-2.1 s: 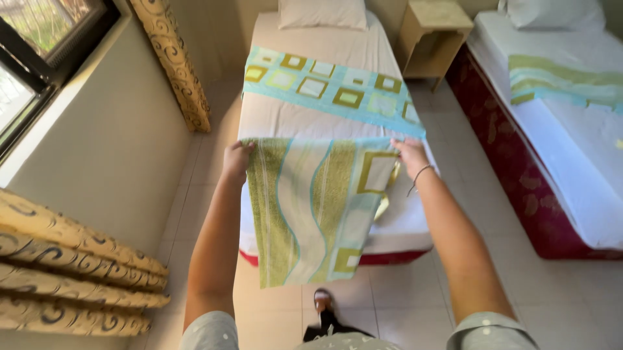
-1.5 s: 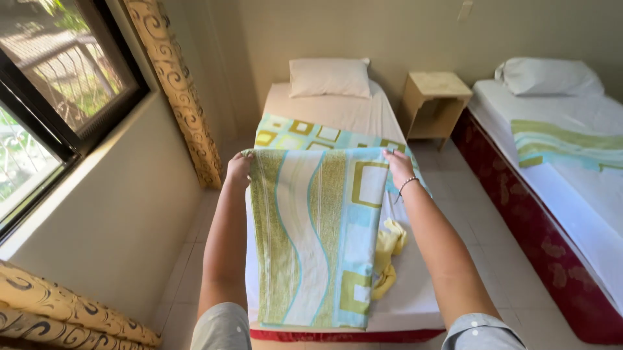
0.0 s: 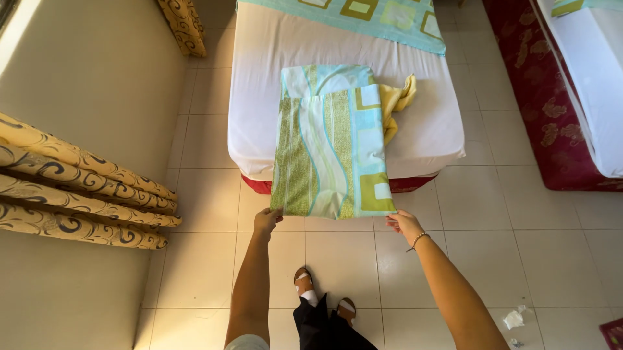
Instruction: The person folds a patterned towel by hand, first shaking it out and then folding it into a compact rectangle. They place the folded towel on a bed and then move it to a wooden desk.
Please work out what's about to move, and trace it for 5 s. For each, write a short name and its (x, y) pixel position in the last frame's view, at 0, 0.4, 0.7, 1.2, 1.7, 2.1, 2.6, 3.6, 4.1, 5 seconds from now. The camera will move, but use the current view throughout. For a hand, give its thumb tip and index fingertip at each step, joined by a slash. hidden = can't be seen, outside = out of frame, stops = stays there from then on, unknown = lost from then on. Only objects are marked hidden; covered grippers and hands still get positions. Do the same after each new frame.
green and blue patterned towel: (329, 144) (320, 152) (312, 150) (316, 133) (314, 129) (312, 122) (315, 120) (313, 118) (312, 108) (325, 124)
left hand: (281, 207)/(281, 212) (273, 224)/(274, 229) (277, 232)/(278, 235) (275, 216)/(277, 218) (277, 149)/(274, 150) (273, 127)/(266, 122) (272, 112)/(268, 111) (271, 119)/(268, 113) (267, 103)/(261, 96) (283, 88)/(274, 85)
right hand: (391, 214)/(387, 215) (376, 230)/(374, 229) (366, 227)/(367, 222) (350, 177)/(351, 174) (349, 124)/(348, 114) (349, 113)/(352, 102) (351, 112)/(357, 107) (351, 111)/(356, 114) (363, 104)/(366, 104) (359, 90)/(365, 93)

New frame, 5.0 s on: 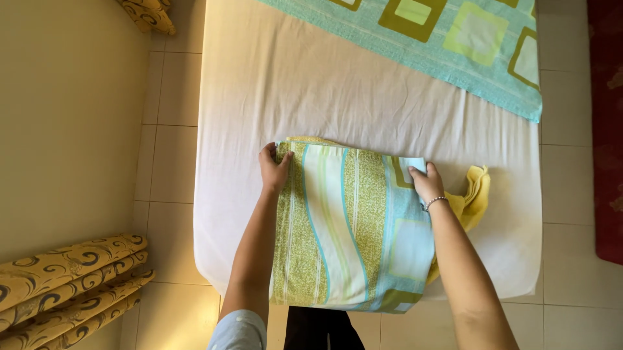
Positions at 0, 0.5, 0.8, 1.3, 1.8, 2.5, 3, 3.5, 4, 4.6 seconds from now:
green and blue patterned towel: (350, 224) (352, 225) (351, 233) (342, 272) (286, 125) (279, 191) (270, 180) (289, 140) (303, 128) (305, 131)
left hand: (289, 153)/(274, 144) (292, 159)/(289, 156) (286, 163)/(283, 154) (245, 204)/(247, 192) outside (205, 258)/(203, 256) (206, 253)/(204, 246) (208, 120)/(202, 113) (232, 91)/(226, 86) (241, 93)/(237, 105)
right hand: (410, 167)/(416, 166) (415, 168)/(415, 161) (426, 174)/(434, 155) (441, 205)/(440, 193) outside (385, 254)/(363, 248) (374, 242)/(359, 230) (364, 99)/(369, 96) (361, 75)/(366, 76) (350, 86)/(357, 93)

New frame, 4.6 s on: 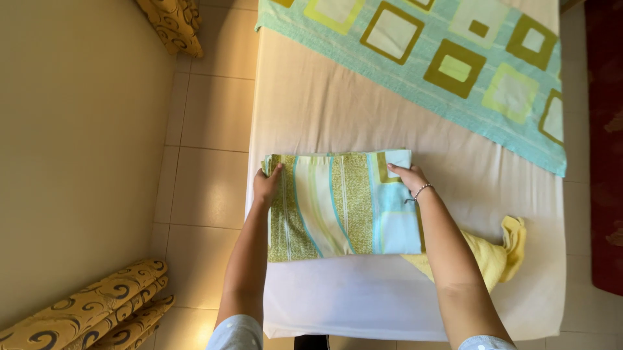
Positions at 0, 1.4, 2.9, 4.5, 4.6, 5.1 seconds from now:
green and blue patterned towel: (342, 205) outside outside outside outside outside
left hand: (280, 165)/(273, 172) outside outside unknown
right hand: (388, 167)/(391, 170) outside outside unknown

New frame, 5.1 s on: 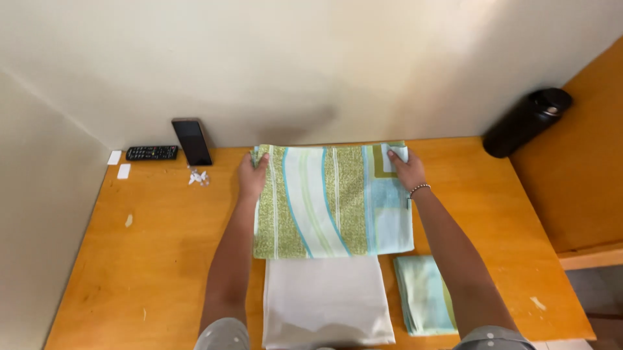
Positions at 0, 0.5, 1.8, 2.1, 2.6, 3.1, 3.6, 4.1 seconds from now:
green and blue patterned towel: (333, 200) (336, 175) outside stops
left hand: (264, 159)/(258, 164) (305, 151)/(296, 136) (372, 114)/(359, 106) (390, 133)/(384, 115) (419, 71)/(418, 53) (444, 139)/(453, 123) (472, 201)/(477, 197) (463, 204)/(465, 197)
right hand: (386, 156)/(388, 156) (377, 168)/(390, 154) (429, 107)/(434, 101) (413, 148)/(422, 132) (455, 84)/(462, 70) (463, 146)/(478, 132) (480, 226)/(494, 229) (461, 212)/(467, 216)

